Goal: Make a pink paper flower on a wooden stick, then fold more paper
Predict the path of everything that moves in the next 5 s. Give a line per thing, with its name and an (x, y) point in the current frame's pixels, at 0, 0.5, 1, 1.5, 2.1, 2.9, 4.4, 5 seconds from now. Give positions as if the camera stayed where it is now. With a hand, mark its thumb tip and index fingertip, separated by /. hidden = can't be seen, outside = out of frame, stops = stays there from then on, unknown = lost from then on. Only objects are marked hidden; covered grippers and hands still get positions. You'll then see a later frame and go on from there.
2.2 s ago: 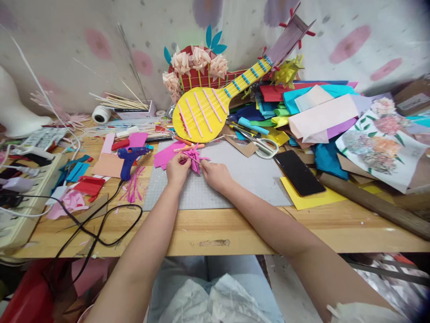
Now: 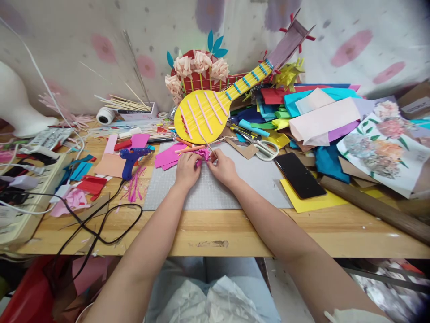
thin wooden stick: (211, 151) (207, 154) (202, 152) (203, 152) (209, 151) (201, 152) stops
left hand: (198, 164)/(202, 161) (202, 164)/(204, 159) (201, 166)/(208, 159) (202, 166)/(207, 159) (206, 164)/(208, 158) (199, 163)/(205, 156) (199, 159)/(199, 149) (198, 162)/(197, 147)

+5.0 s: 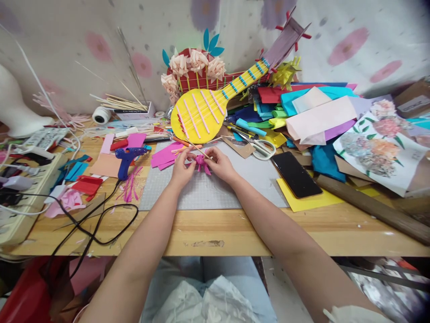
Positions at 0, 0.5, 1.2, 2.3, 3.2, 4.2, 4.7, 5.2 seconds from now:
thin wooden stick: (198, 151) (196, 154) (203, 152) (215, 164) (222, 166) stops
left hand: (194, 162)/(194, 147) (191, 164)/(195, 149) (199, 164)/(197, 163) stops
right hand: (204, 160)/(205, 158) (202, 164)/(201, 161) (204, 158)/(204, 158) (204, 162)/(210, 168) (202, 164)/(206, 163) (201, 163)/(204, 161) stops

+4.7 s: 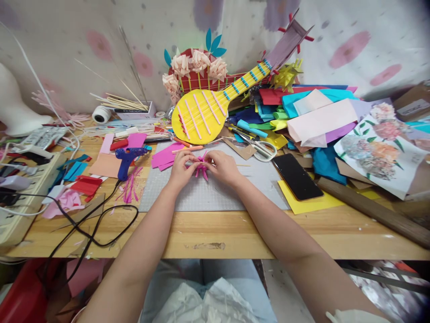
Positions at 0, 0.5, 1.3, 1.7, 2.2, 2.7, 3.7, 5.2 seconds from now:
pink paper flower: (201, 166) (200, 166) (201, 165) (200, 164) (200, 164) (202, 160) (201, 157) (192, 149)
left hand: (200, 162)/(198, 162) (197, 161)/(196, 163) (198, 161)/(197, 163) (197, 161)/(197, 162) (196, 161)/(196, 162) (204, 163)/(199, 160) (201, 159)/(199, 161) (193, 151)/(192, 153)
right hand: (203, 163)/(205, 162) (202, 165)/(203, 163) (202, 163)/(203, 165) (201, 164)/(203, 165) (201, 164)/(203, 164) (206, 158)/(206, 162) (205, 157)/(204, 159) (212, 150)/(213, 150)

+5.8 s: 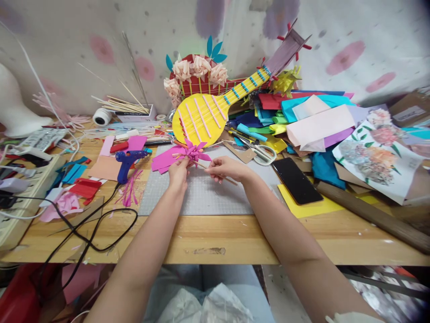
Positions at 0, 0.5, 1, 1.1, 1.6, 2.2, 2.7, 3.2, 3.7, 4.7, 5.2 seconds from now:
pink paper flower: (192, 153) (194, 155) (192, 157) (191, 157) (190, 157) (189, 155) (190, 156) (190, 160) (189, 161) (186, 163) (185, 164)
thin wooden stick: (215, 173) (206, 166) (204, 166) (204, 166) (202, 168) (201, 167) (201, 166) (201, 169) (201, 169) stops
left hand: (189, 155)/(191, 158) (193, 159)/(189, 158) (190, 160)/(189, 161) (189, 160)/(188, 160) (187, 159)/(186, 159) (186, 159)/(184, 158) (188, 160)/(185, 159) (187, 160)/(186, 160) (186, 160)/(185, 160) (184, 162)/(180, 157) (183, 162)/(177, 157)
right hand: (203, 171)/(211, 173) (206, 166)/(211, 173) (206, 165)/(207, 173) (205, 165)/(207, 172) (203, 167)/(203, 169) (201, 167)/(203, 168) (203, 167)/(204, 167) (202, 170)/(204, 170) stops

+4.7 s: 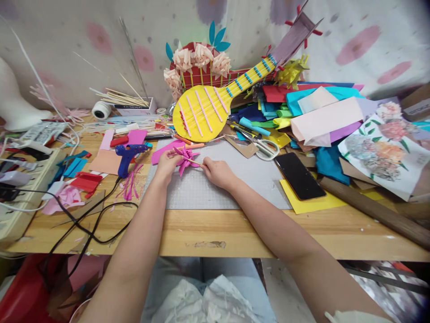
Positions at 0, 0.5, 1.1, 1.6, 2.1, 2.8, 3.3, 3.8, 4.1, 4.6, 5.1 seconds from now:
left hand: (184, 157)/(180, 152) (183, 157)/(177, 152) (187, 157)/(176, 152) (186, 155)/(175, 146) (185, 155)/(175, 147) (185, 157)/(176, 148) (187, 158)/(176, 149) (186, 157)/(175, 148) stops

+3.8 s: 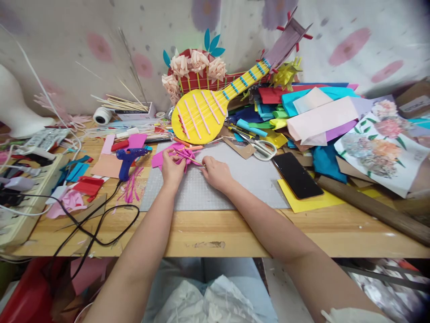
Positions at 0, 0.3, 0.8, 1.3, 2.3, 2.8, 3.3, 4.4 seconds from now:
right hand: (200, 168)/(203, 164) (201, 169)/(204, 167) (199, 168)/(203, 169) (197, 169)/(202, 167) (199, 168)/(202, 168) (197, 172)/(199, 172) (197, 175)/(196, 171) (196, 174)/(195, 168)

